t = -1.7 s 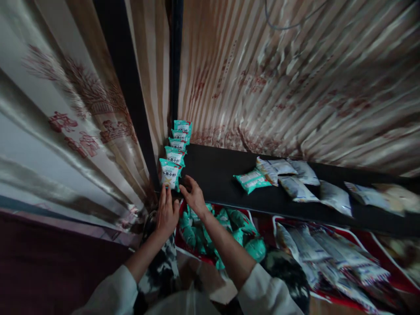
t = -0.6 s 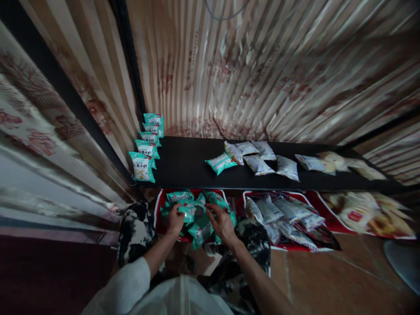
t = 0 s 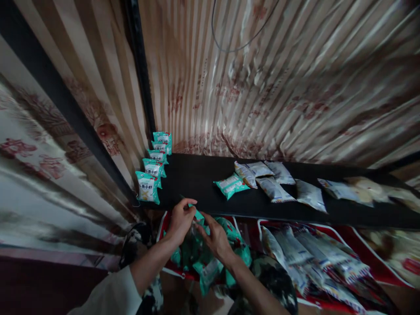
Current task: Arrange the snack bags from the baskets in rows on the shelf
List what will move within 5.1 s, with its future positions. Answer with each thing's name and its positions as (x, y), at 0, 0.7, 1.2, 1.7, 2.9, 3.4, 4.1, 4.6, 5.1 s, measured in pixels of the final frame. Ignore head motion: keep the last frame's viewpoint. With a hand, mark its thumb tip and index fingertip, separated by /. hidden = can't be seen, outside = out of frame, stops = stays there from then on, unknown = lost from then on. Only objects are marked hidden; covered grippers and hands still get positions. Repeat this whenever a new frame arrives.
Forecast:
teal snack bag: (198, 219) (194, 157) (186, 148) (179, 145) (179, 150) stops
teal snack bag: hidden hidden hidden hidden (208, 248) (208, 259) (195, 257) (197, 247) (188, 218)
left hand: (194, 208)/(197, 202) (189, 167)/(184, 162) (182, 161)/(180, 154) (179, 159)/(178, 154) (201, 206)/(206, 203) (204, 268)/(204, 251) (186, 234)/(190, 247) (185, 239)/(187, 238) (181, 230)/(180, 224)
right hand: (198, 224)/(194, 214) (197, 161)/(196, 162) (188, 157)/(187, 156) (182, 155)/(181, 153) (207, 181)/(205, 174) (225, 247)/(220, 240) (207, 263)/(204, 241) (210, 237)/(214, 218) (206, 223)/(204, 214)

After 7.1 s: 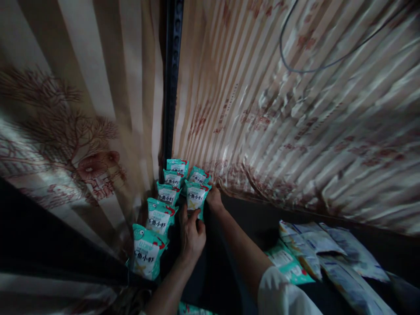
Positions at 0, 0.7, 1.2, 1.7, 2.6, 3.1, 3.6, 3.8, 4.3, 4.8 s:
teal snack bag: (196, 197) (194, 196) (196, 197) (202, 191) (194, 186) stops
left hand: (197, 221)/(200, 210) (196, 220)/(199, 209) (196, 219)/(199, 209) (203, 224)/(206, 210) (198, 221)/(201, 211) (220, 306)/(230, 310) outside/(180, 305) outside/(176, 299) outside outside
right hand: (200, 186)/(199, 183) (197, 183)/(197, 180) (212, 183)/(206, 183) (202, 197)/(204, 190) (195, 196)/(200, 188) outside outside outside outside outside

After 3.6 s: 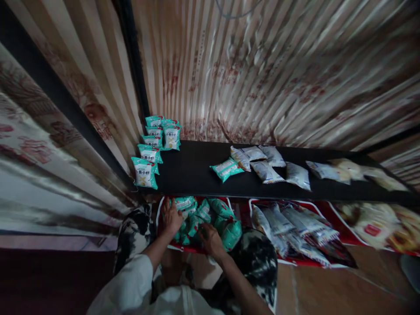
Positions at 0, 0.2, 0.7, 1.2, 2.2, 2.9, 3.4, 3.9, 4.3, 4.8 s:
teal snack bag: (183, 205) (184, 206) (183, 209) (189, 216) (197, 196) (185, 153) (174, 145) stops
left hand: (178, 211)/(175, 199) (176, 208)/(172, 199) (179, 217)/(178, 210) (185, 230)/(189, 218) (186, 209)/(183, 196) (181, 169)/(178, 157) (175, 162)/(174, 152) (174, 164)/(173, 154) (178, 171)/(183, 164) (195, 243)/(203, 225)
right hand: (201, 233)/(198, 226) (201, 232)/(197, 227) (197, 223)/(195, 221) (200, 220)/(202, 213) (200, 214)/(198, 202) (186, 161)/(189, 153) (175, 152)/(177, 145) (174, 154)/(176, 146) (196, 176)/(194, 171) (211, 224)/(207, 218)

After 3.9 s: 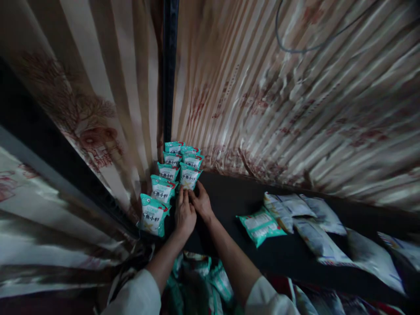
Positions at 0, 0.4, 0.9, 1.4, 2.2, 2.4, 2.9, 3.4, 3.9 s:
teal snack bag: hidden hidden (215, 314) outside outside (210, 280) (202, 220) (186, 195) (185, 193)
left hand: (188, 204)/(188, 189) (193, 218)/(201, 209) outside/(220, 314) outside/(214, 301) (201, 300)/(196, 266) (200, 280)/(191, 244) (193, 235)/(191, 216) (184, 223)/(183, 205) (181, 220)/(182, 204)
right hand: (189, 190)/(192, 179) (218, 235)/(215, 223) outside/(229, 308) outside outside/(215, 289) (216, 295)/(214, 264) (202, 228)/(207, 211) (188, 204)/(192, 191) (185, 203)/(189, 191)

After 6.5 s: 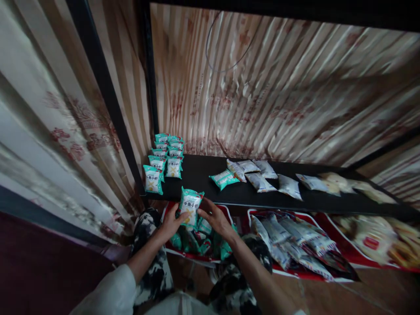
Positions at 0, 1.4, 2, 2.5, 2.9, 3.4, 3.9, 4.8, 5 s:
teal snack bag: (190, 207) (176, 176) stops
teal snack bag: hidden hidden hidden hidden (226, 245) (228, 239) (212, 222) (195, 221) (194, 214)
left hand: (187, 213)/(185, 205) (175, 194)/(173, 183) (174, 195)/(173, 183) (173, 199)/(176, 189) (177, 213)/(184, 205) (178, 228)/(187, 224) (188, 228)/(193, 218) (194, 226)/(187, 213) (192, 224)/(182, 207)
right hand: (198, 210)/(200, 197) (176, 181)/(177, 178) (175, 181)/(177, 175) (189, 190)/(190, 185) (222, 217)/(222, 212) (231, 237)/(230, 223) (221, 218)/(224, 204) (205, 219)/(209, 205) (204, 217)/(206, 208)

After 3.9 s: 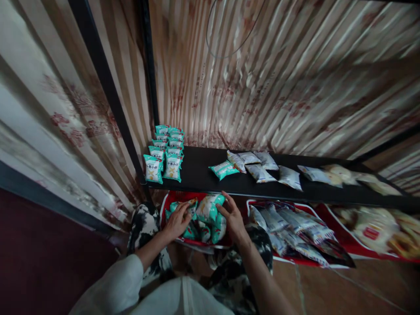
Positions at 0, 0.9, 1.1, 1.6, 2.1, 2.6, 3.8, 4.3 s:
teal snack bag: (209, 208) (193, 207) (192, 200) (199, 197) (201, 190) (205, 154) (191, 139) (190, 138)
left hand: (187, 214)/(192, 206) (193, 212)/(186, 200) (191, 211)/(181, 195) (195, 209)/(189, 198) (196, 202)/(189, 192) (200, 166)/(196, 158) (191, 148)/(190, 146) (191, 149)/(190, 146)
right hand: (218, 204)/(222, 192) (203, 205)/(207, 193) (202, 203)/(204, 196) (204, 204)/(202, 199) (204, 198)/(203, 191) (206, 162)/(208, 157) (192, 146)/(192, 144) (191, 145)/(192, 142)

